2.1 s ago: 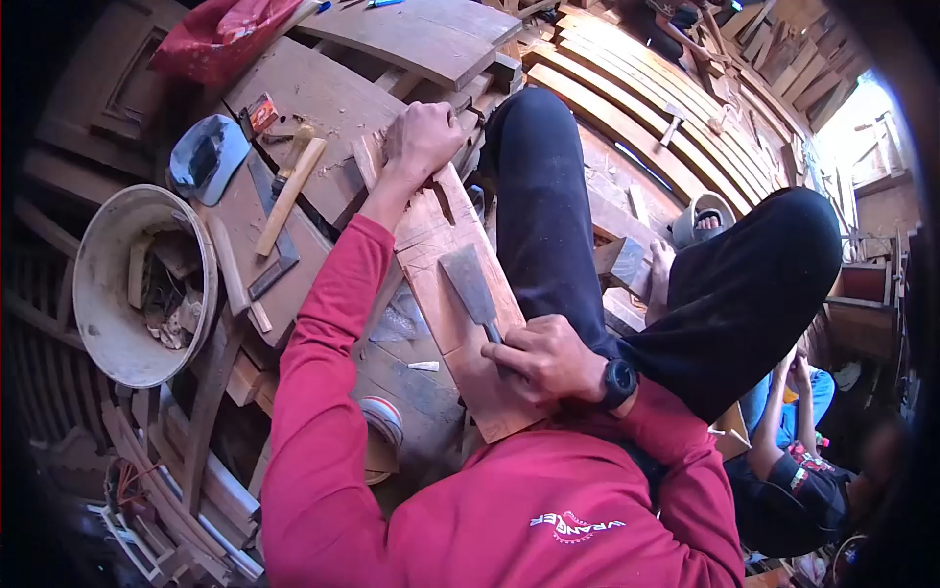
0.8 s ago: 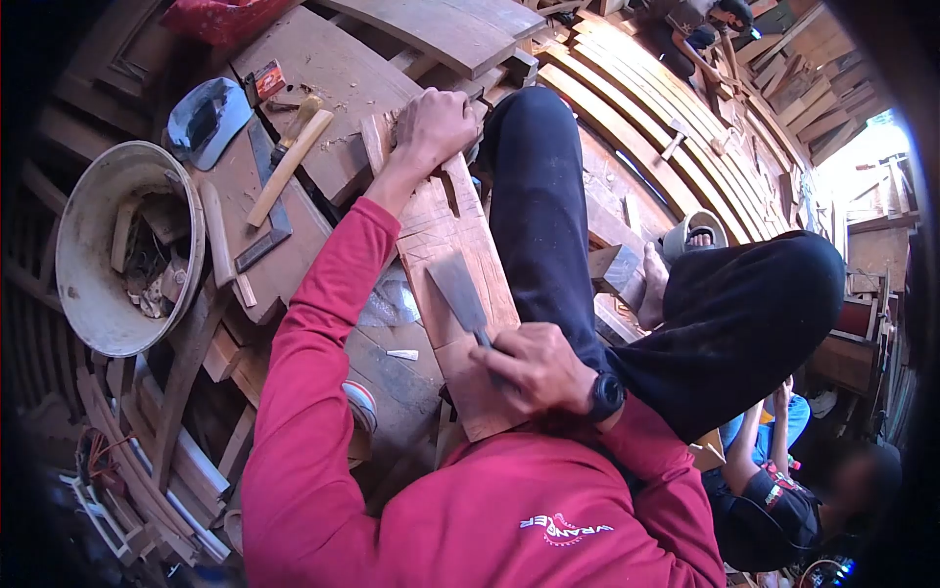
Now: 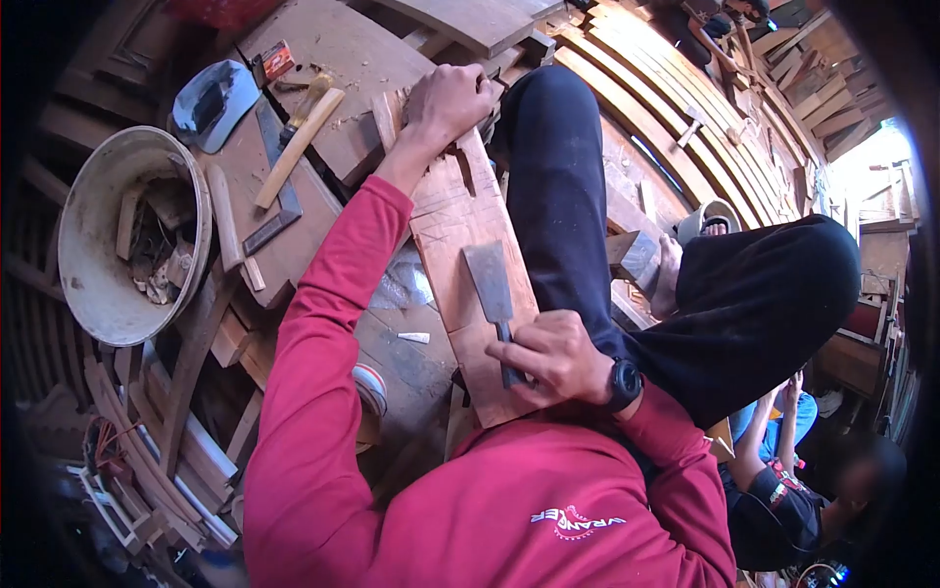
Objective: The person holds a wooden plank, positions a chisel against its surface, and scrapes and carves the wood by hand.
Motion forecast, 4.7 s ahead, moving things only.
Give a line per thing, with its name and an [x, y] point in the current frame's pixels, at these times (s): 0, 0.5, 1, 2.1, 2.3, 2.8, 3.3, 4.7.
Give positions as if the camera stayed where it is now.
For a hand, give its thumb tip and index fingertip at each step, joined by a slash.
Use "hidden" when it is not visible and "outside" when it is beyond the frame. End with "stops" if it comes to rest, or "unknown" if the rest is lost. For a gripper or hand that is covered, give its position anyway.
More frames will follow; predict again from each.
wide flat metal chisel: [493, 297] [495, 288] [493, 290] [483, 288] [484, 299] [483, 309] [481, 298] [473, 291]

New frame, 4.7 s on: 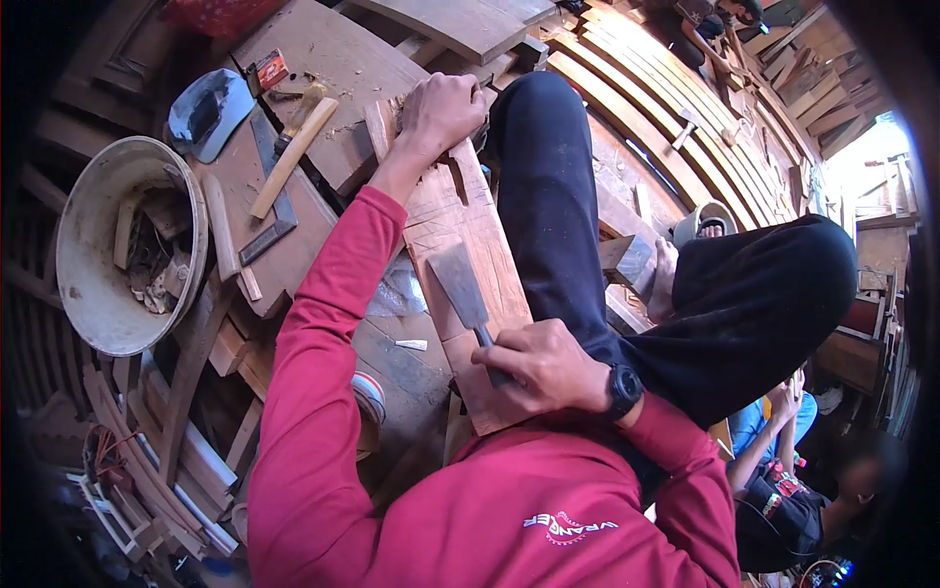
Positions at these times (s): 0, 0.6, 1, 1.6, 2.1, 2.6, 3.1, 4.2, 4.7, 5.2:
wide flat metal chisel: [467, 300] [476, 277] [474, 277] [480, 276] [478, 277] [479, 294] [486, 289] [472, 278] [469, 281] [470, 256]
right hand: [505, 379]/[480, 355] [521, 350]/[512, 332] [519, 353]/[501, 334] [522, 352]/[499, 326] [510, 351]/[494, 321] [506, 376]/[490, 341] [509, 368]/[492, 336] [510, 352]/[490, 328] [513, 351]/[490, 335] [512, 342]/[497, 314]

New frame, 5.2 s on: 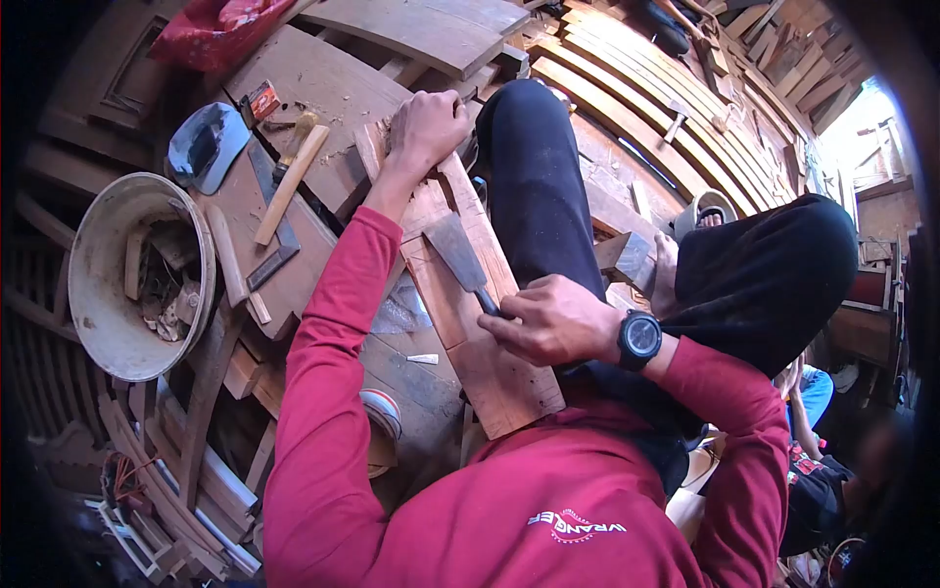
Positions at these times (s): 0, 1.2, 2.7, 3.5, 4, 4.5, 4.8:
right hand: [512, 345]/[495, 319] [506, 328]/[485, 311] [497, 330]/[482, 318] [477, 321]/[451, 313] [474, 330]/[448, 318] [487, 353]/[460, 343] [487, 344]/[463, 344]

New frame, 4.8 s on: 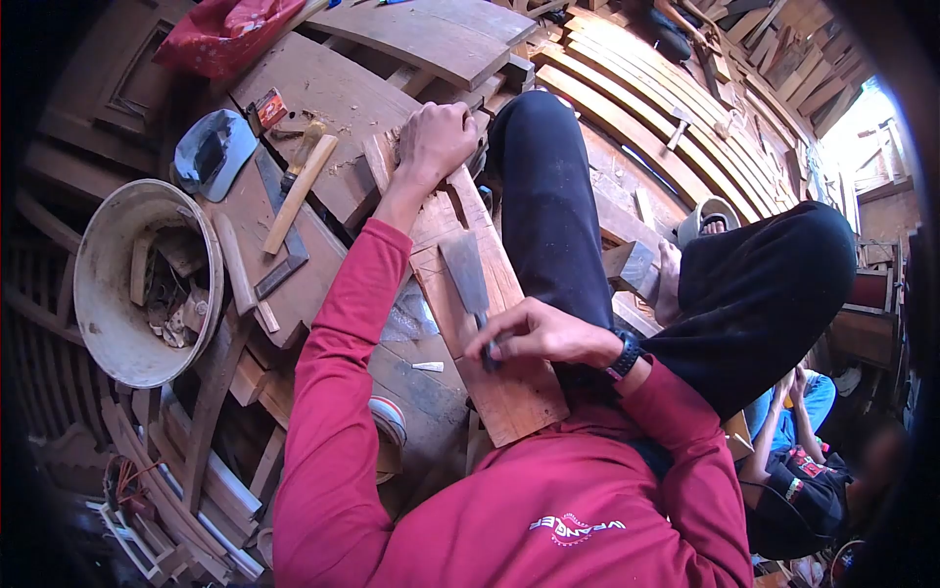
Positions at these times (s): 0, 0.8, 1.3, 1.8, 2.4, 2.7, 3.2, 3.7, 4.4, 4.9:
wide flat metal chisel: [472, 287] [462, 266] [472, 285] [461, 256] [467, 286] [460, 289] [467, 295] [459, 290] [461, 296] [471, 290]
right hand: [496, 355]/[472, 355] [483, 325]/[459, 317] [503, 365]/[476, 356] [501, 340]/[470, 330] [483, 335]/[469, 330] [487, 335]/[474, 332] [499, 343]/[477, 336] [488, 342]/[468, 331] [489, 355]/[473, 327] [497, 343]/[483, 318]

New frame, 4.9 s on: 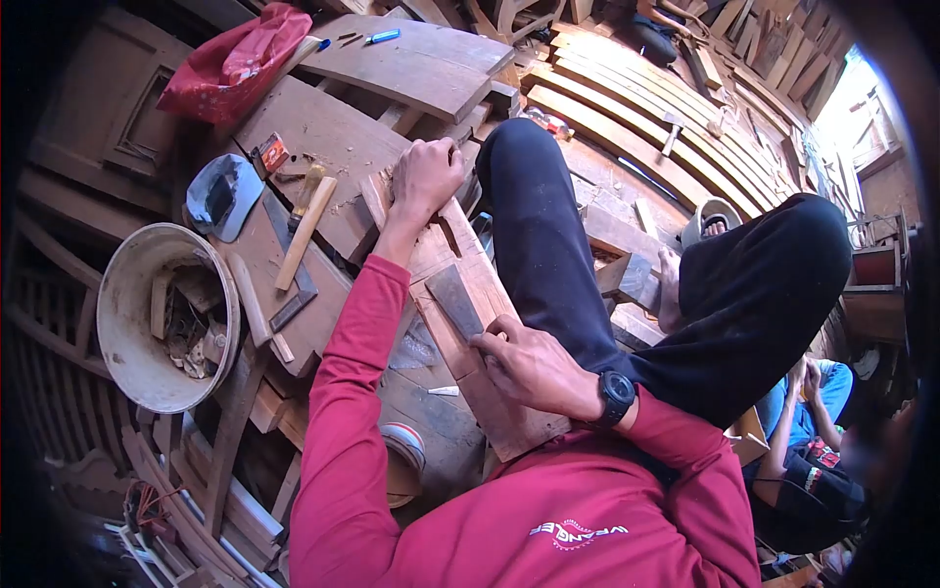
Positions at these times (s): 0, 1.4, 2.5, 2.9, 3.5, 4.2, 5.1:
wide flat metal chisel: [464, 315] [466, 337] [466, 361] [469, 356] [471, 348] [461, 338] [462, 341]
notched wooden plank: [461, 306] [457, 328] stops
left hand: [459, 151]/[450, 152] [513, 352]/[483, 325] [500, 384]/[508, 378] [501, 381]/[518, 376] [509, 377]/[525, 369] [493, 367]/[512, 358] [492, 365]/[510, 360]
right hand: [492, 362]/[477, 340] [432, 213]/[441, 210] [417, 230]/[418, 215] stops

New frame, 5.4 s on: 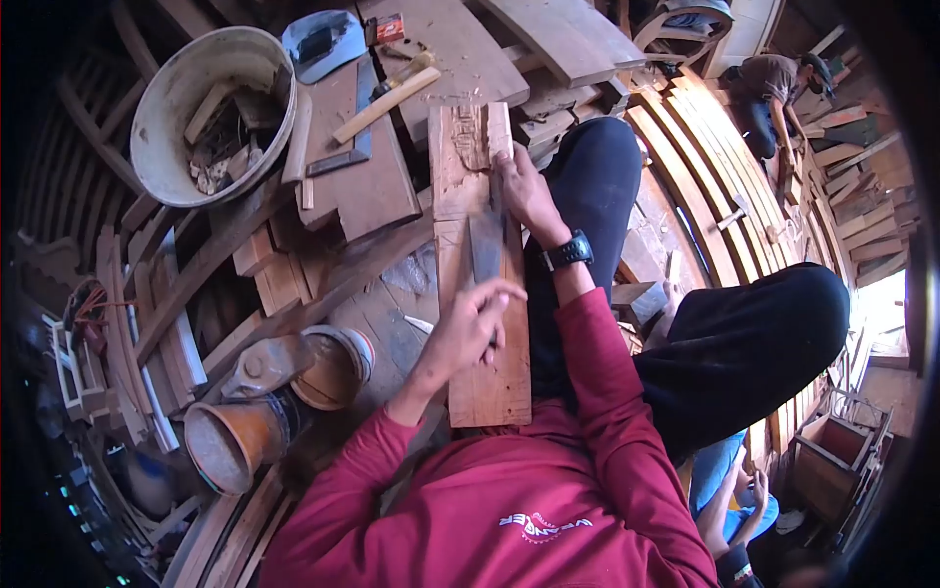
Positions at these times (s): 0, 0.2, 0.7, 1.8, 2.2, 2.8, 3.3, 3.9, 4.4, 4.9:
wide flat metal chisel: [486, 262] [485, 286] [481, 263] [490, 270] [492, 280] [481, 255] [483, 254] [480, 253] [484, 269] [476, 249]
left hand: [507, 297]/[524, 305] [509, 314]/[524, 319] [500, 298]/[518, 305] [510, 300]/[528, 308] [514, 308]/[529, 314] [504, 286]/[514, 279] [515, 319]/[513, 282] [493, 279]/[512, 283] [503, 297]/[521, 302] [496, 282]/[516, 287]

